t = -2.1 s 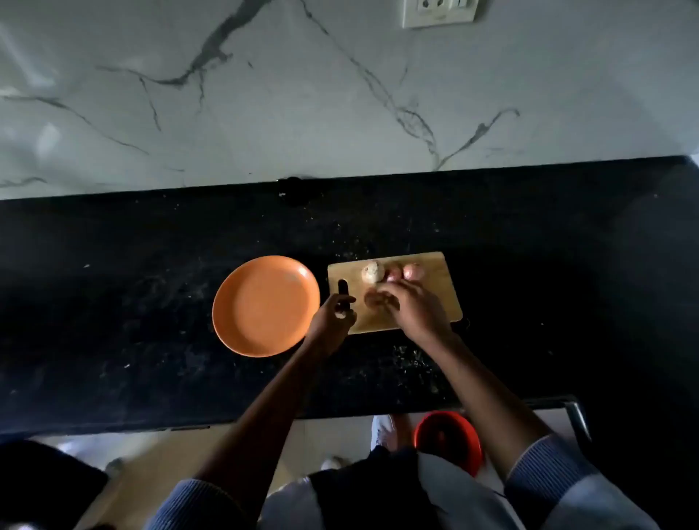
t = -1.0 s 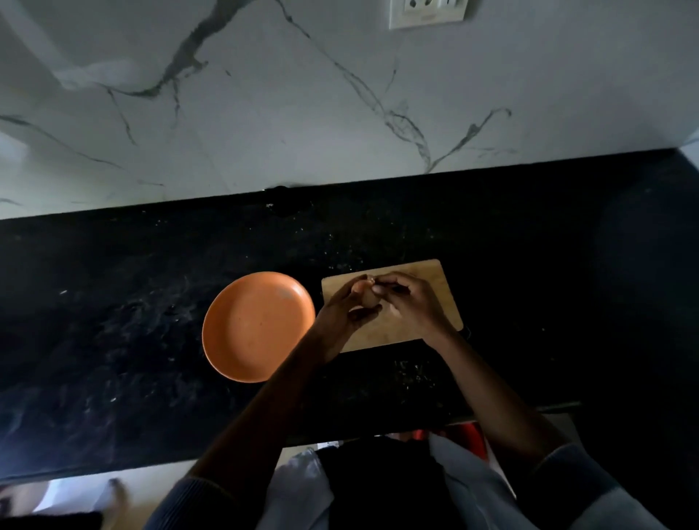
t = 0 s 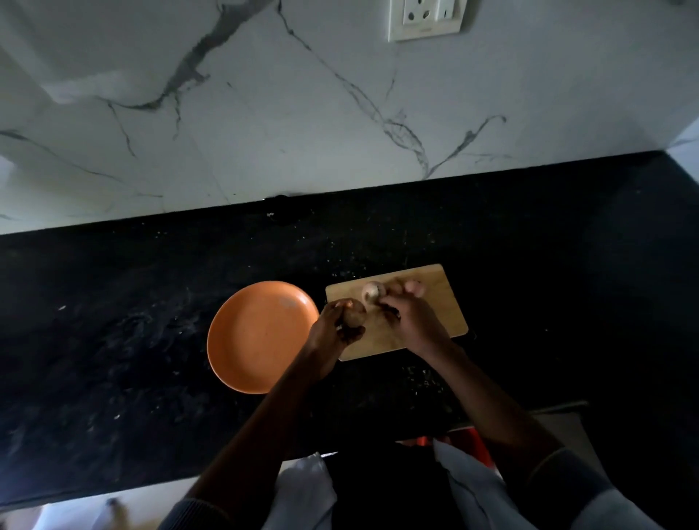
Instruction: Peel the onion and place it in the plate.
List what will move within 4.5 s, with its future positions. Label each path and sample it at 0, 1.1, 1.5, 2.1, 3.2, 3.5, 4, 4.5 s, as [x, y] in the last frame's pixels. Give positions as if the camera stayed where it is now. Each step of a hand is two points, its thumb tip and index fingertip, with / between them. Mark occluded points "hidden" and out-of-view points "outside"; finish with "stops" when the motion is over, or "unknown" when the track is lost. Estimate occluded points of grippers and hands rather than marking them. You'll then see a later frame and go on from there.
small red onion: [352, 313] [359, 302] [360, 302] [362, 303] [346, 295] [346, 300] [357, 280] [360, 278]
left hand: [342, 304]/[354, 307] [342, 278]/[359, 303] [345, 269]/[360, 297] [349, 272]/[372, 304] [338, 295]/[346, 288] [337, 288]/[348, 300] [354, 286]/[363, 277] [350, 280]/[362, 268]
right hand: [384, 315]/[375, 300] [368, 294]/[357, 281] [361, 288]/[359, 288] [367, 288]/[364, 289] [375, 308]/[373, 297] [360, 296]/[360, 284] [374, 276]/[375, 277] [359, 274]/[358, 258]

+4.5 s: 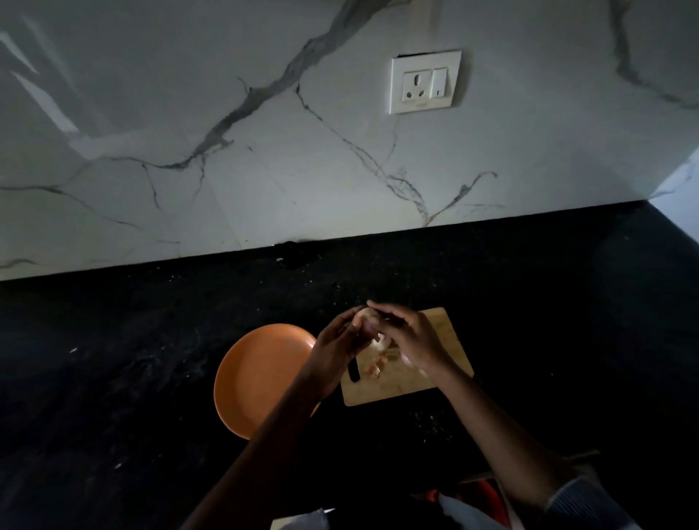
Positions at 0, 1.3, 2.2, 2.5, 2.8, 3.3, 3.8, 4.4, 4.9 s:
left hand: [357, 324]/[369, 312] [354, 324]/[366, 322] [367, 333]/[358, 309] [368, 332]/[367, 315] [374, 338]/[365, 317] [371, 326]/[369, 313] [361, 326]/[368, 316] [353, 312]/[370, 316] [371, 316]/[372, 313]
right hand: [366, 318]/[365, 302] [375, 325]/[374, 317] [390, 313]/[387, 313] [388, 312]/[384, 310] [386, 316]/[384, 316] [386, 309]/[385, 314] [382, 326]/[383, 321] [377, 314]/[378, 310] [388, 309]/[387, 310]

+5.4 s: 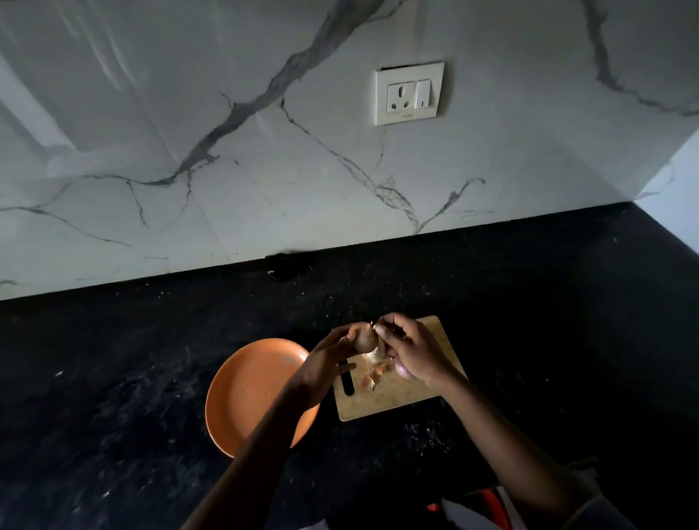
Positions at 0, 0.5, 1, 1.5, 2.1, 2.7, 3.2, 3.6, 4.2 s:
small red onion: [364, 337] [357, 336] [365, 339] [355, 337] [357, 333] [355, 324] [356, 328] stops
left hand: [351, 334]/[364, 327] [349, 331]/[362, 326] [369, 344]/[371, 328] [358, 340]/[365, 331] [369, 345]/[357, 321] [358, 336]/[357, 321] [357, 336]/[363, 321] [360, 331]/[364, 319] [345, 327]/[359, 328]
right hand: [375, 326]/[373, 328] [365, 330]/[368, 324] [376, 328]/[374, 328] [371, 330]/[369, 324] [373, 334]/[370, 324] [371, 333]/[372, 324] [377, 337]/[380, 330] [369, 335]/[369, 324] [360, 335]/[359, 323]

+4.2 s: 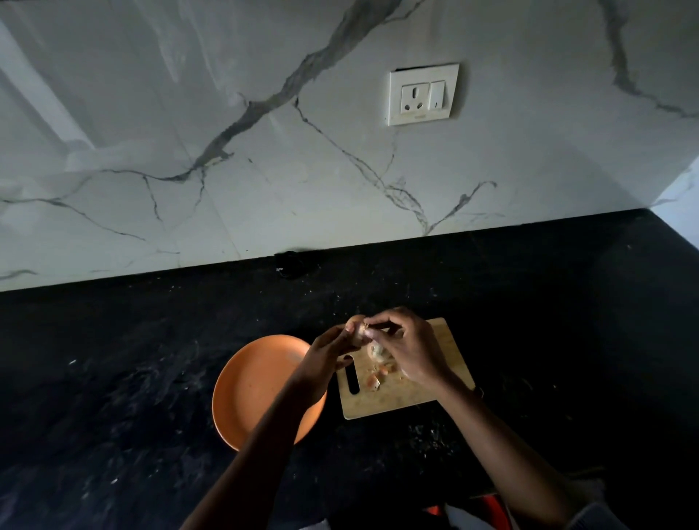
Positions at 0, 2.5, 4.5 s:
left hand: [353, 326]/[366, 327] [356, 344]/[359, 336] [354, 335]/[359, 322]
right hand: [367, 334]/[366, 322] [368, 330]/[365, 319] [389, 308]/[394, 305]

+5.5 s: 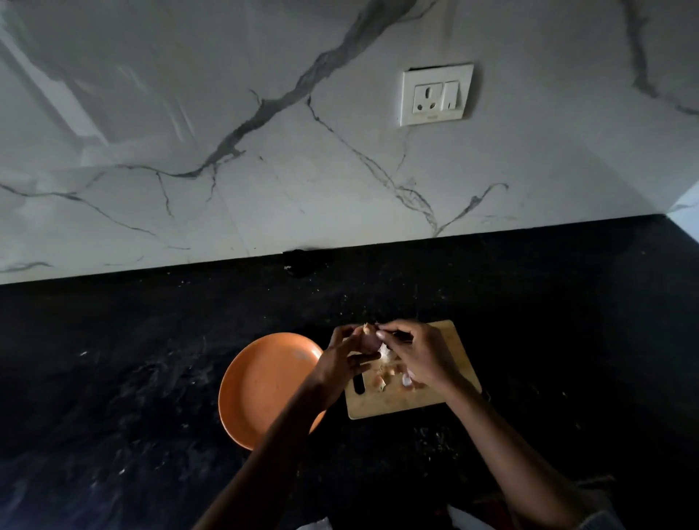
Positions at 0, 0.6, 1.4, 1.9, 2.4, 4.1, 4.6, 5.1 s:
small red onion: [368, 339] [369, 343] [368, 333] [369, 338] [357, 344] [360, 342] [358, 348] [356, 353]
right hand: [380, 335]/[380, 328] [382, 337]/[380, 332] [384, 322]/[383, 319] [381, 326]/[378, 324] [392, 364]/[384, 353] [378, 345]/[378, 339] unknown

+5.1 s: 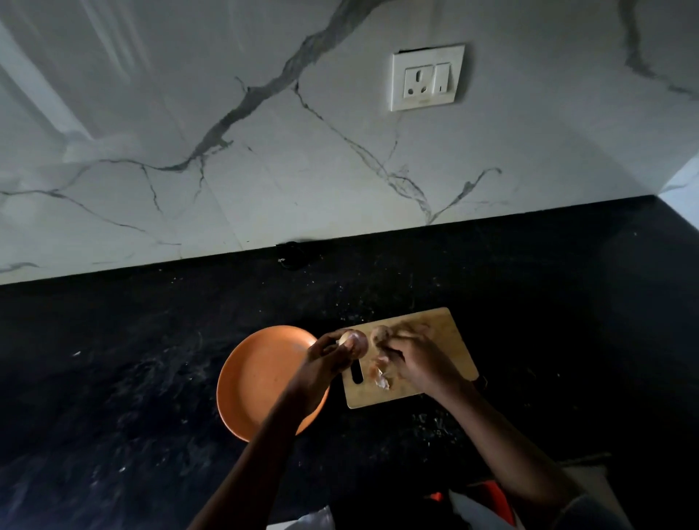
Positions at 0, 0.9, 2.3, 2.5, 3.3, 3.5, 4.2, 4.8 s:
small red onion: [353, 343] [363, 341] [368, 321] [368, 320] [346, 323] [352, 323] [352, 321] [367, 312]
left hand: [353, 344]/[356, 336] [355, 333]/[368, 333] [376, 319]/[368, 315] [380, 322]/[367, 312] [341, 320]/[351, 324] [347, 322]/[353, 316] [347, 322]/[348, 321] [364, 311]/[370, 305]
right hand: [382, 350]/[378, 341] [377, 340]/[374, 332] [376, 321]/[382, 313] [378, 318]/[384, 307] [389, 346]/[384, 342] [381, 322]/[379, 316] [386, 346]/[379, 341] [374, 313]/[374, 299]

